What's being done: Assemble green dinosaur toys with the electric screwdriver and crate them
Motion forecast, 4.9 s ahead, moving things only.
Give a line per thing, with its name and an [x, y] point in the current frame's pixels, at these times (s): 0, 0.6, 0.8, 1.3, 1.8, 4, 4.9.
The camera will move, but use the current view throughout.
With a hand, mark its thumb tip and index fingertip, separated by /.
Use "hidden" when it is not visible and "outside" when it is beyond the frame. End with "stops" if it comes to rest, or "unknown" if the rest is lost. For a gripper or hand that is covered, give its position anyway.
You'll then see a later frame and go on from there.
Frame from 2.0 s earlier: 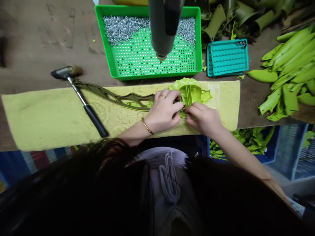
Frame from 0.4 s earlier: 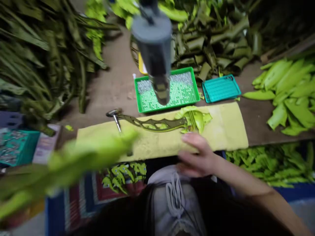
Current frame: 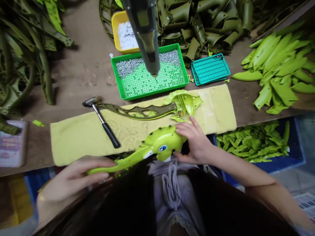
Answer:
green dinosaur head shell with blue eye: [160, 144] [178, 104] [176, 105] [175, 107] [172, 103] [173, 113] [193, 109]
long olive lattice limb: [135, 111] [135, 111] [135, 111] [135, 111] [104, 98] [119, 116] [167, 108]
long olive lattice limb: hidden hidden hidden hidden hidden [293, 94] [298, 70]
left hand: [109, 167]/[112, 163] [125, 122]/[128, 120] [126, 123]/[128, 120] [125, 122]/[127, 120] [133, 107]/[135, 109] [152, 126]/[155, 114] [197, 120]/[201, 97]
right hand: [177, 154]/[173, 131] [192, 111]/[187, 92] [190, 112]/[184, 94] [188, 114]/[182, 96] [200, 91]/[197, 102] [300, 81]/[298, 69] [206, 113]/[211, 103]

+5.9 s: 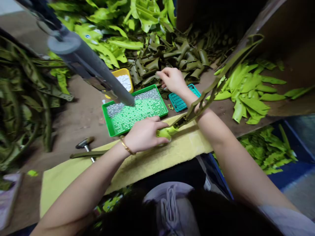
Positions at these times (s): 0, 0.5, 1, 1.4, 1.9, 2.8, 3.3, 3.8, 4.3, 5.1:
green dinosaur head shell with blue eye: [165, 133] [166, 132] [169, 130] [169, 130] [171, 140] [155, 143] [153, 132] [151, 134] [151, 136] [148, 146]
long olive lattice limb: [98, 153] [97, 156] [100, 163] [98, 164] [111, 158] [120, 152] [125, 149] [123, 153] [123, 151] [110, 153]
long olive lattice limb: [217, 85] [212, 79] [209, 80] [213, 81] [233, 99] [207, 78] [206, 83] [207, 91] [206, 91] [199, 105]
short olive grip sleeve: [160, 76] [210, 116] [184, 125] [184, 125] [190, 134] [183, 120] [187, 117] [187, 122] [186, 120] [179, 129]
green tail shell half: [221, 96] [221, 96] [221, 96] [221, 96] [221, 96] [216, 95] [203, 110] [198, 110] [196, 110] [191, 119]
left hand: [169, 138]/[168, 126] [173, 136]/[169, 124] [175, 136]/[172, 124] [175, 136]/[172, 125] [176, 149]/[175, 128] [182, 133]/[179, 125] [188, 120]/[185, 111] [187, 124]/[188, 108] [186, 127]/[186, 109] [185, 135]/[182, 130]
right hand: [156, 69]/[159, 78] [204, 127]/[207, 121] [178, 132]/[184, 128] [177, 133]/[186, 128] [175, 146]/[175, 132] [212, 100]/[211, 94] [215, 104]/[204, 100] [206, 106]/[195, 105] [188, 121]/[188, 119] unknown

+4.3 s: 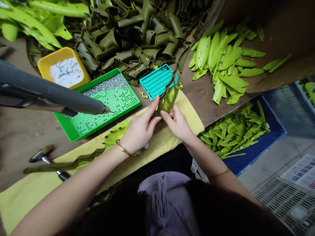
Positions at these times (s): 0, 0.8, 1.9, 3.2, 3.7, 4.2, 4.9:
green dinosaur head shell with blue eye: [116, 136] [117, 147] [107, 142] [102, 142] [103, 137] [104, 149] [88, 159]
long olive lattice limb: [69, 165] [56, 169] [57, 165] [45, 162] [44, 164] [29, 161] outside
long olive lattice limb: [177, 72] [173, 91] [173, 89] [181, 93] [174, 79] [169, 105] [138, 126]
short olive grip sleeve: [159, 110] [155, 122] [149, 122] hidden hidden [148, 133] [131, 139]
green tail shell half: [171, 97] [167, 108] hidden hidden hidden hidden hidden
green tail shell half: hidden hidden [166, 111] [169, 114] [165, 107] [155, 131] [141, 132]
gray electric screwdriver: [44, 93] [44, 93] [44, 93] [44, 93] [44, 93] [10, 60] [114, 66]
left hand: [160, 119]/[159, 97] [160, 128]/[159, 122] [160, 128]/[157, 121] [176, 119]/[170, 111] [159, 122]/[154, 122] [147, 141]/[151, 129] [128, 145]/[135, 136]

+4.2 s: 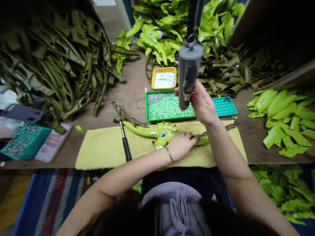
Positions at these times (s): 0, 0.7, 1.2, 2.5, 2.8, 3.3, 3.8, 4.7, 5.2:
green dinosaur head shell with blue eye: [160, 134] [149, 136] [148, 136] [148, 134] [148, 135] [150, 133] stops
long olive lattice limb: [127, 119] [114, 117] [112, 116] [133, 119] [126, 118] [118, 115] [118, 119] [114, 115] [114, 116]
long olive lattice limb: [229, 126] [190, 128] [191, 127] [199, 121] [203, 121] [190, 124] [196, 124] [205, 116] [204, 116]
short olive grip sleeve: [197, 139] [182, 136] stops
green tail shell half: [204, 140] [192, 134] [192, 132] [194, 130] [194, 131] [190, 130] [189, 133] stops
gray electric screwdriver: [188, 75] [219, 90] [225, 91] [239, 132] [239, 121] [223, 88] [218, 131] [213, 90] [210, 113]
left hand: [195, 145]/[199, 137] [180, 140]/[186, 136] [181, 140]/[189, 136] [182, 139]/[188, 135] [183, 138]/[188, 134] [179, 138]/[180, 133] stops
right hand: [195, 90]/[179, 79] [188, 96]/[189, 94] [196, 97]/[200, 89] [215, 131]/[222, 124] [214, 118]/[224, 109] [193, 95]/[201, 85] [203, 134]/[209, 117] [185, 99]/[192, 91] [192, 118]/[200, 103]

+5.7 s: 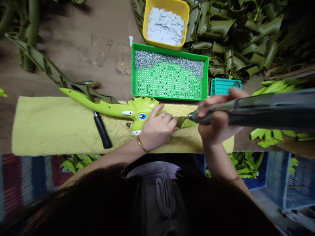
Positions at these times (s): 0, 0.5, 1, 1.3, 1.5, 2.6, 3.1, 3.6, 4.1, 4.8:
green dinosaur head shell with blue eye: [138, 115] [138, 113] [145, 111] [144, 111] [144, 113] [149, 114] stops
long olive lattice limb: [59, 77] [61, 77] [66, 80] [54, 77] [50, 76] [67, 79] [60, 74] [53, 71] [56, 80] [55, 87]
long olive lattice limb: [222, 106] [222, 105] [220, 110] [218, 113] [218, 114] hidden hidden [201, 110] [202, 115] [203, 123]
short olive grip sleeve: [180, 122] [172, 120] [172, 123] [167, 126] [167, 127] [175, 124] [172, 122] [168, 122] [170, 129] [167, 129]
green tail shell half: [190, 123] [189, 121] hidden hidden hidden hidden hidden [196, 116] hidden hidden
gray electric screwdriver: [261, 110] [252, 66] [250, 132] [233, 151] [228, 156] [224, 90] [215, 75] [219, 55] [205, 91] [208, 69]
left hand: [178, 125]/[176, 119] [127, 124]/[115, 119] [146, 125]/[137, 123] [145, 126]/[136, 124] [146, 127]/[136, 125] [149, 128]/[142, 125] [147, 126]/[142, 125] [149, 127]/[142, 125] [151, 135]/[142, 122] [154, 136]/[142, 124]
right hand: [213, 114]/[234, 88] [204, 76]/[221, 56] [220, 139]/[244, 102] unknown

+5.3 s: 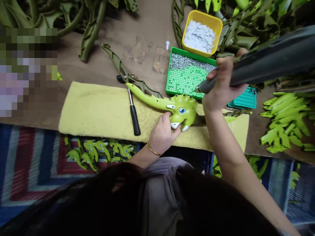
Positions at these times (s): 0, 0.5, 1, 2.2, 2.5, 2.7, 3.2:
green dinosaur head shell with blue eye: [178, 109] [178, 110] [177, 109] [188, 115] [187, 115] [188, 114] [174, 112]
long olive lattice limb: [125, 74] [125, 69] [127, 73] [136, 78] stops
long olive lattice limb: [234, 113] [234, 112] [249, 115] [236, 117] [234, 114] [231, 115] [227, 119]
short olive grip sleeve: [200, 120] [201, 118] [207, 122] hidden hidden hidden hidden
green tail shell half: [230, 119] [231, 118] [241, 121] [234, 123] [232, 120] [228, 122] [223, 126]
gray electric screwdriver: [261, 64] [244, 68] [266, 72] [236, 53] [235, 54] [247, 68] [238, 96]
left hand: [180, 127]/[173, 117] [179, 127]/[167, 114] [166, 112]/[151, 108] [163, 102]/[154, 100] [163, 102]/[154, 99] [165, 103]/[155, 98] [165, 104]/[155, 100]
right hand: [229, 68]/[240, 54] [211, 71]/[214, 67] [234, 75]/[252, 55] [198, 61]/[202, 53] [200, 61]/[210, 44] [202, 76]/[219, 45] [178, 103]/[196, 78]

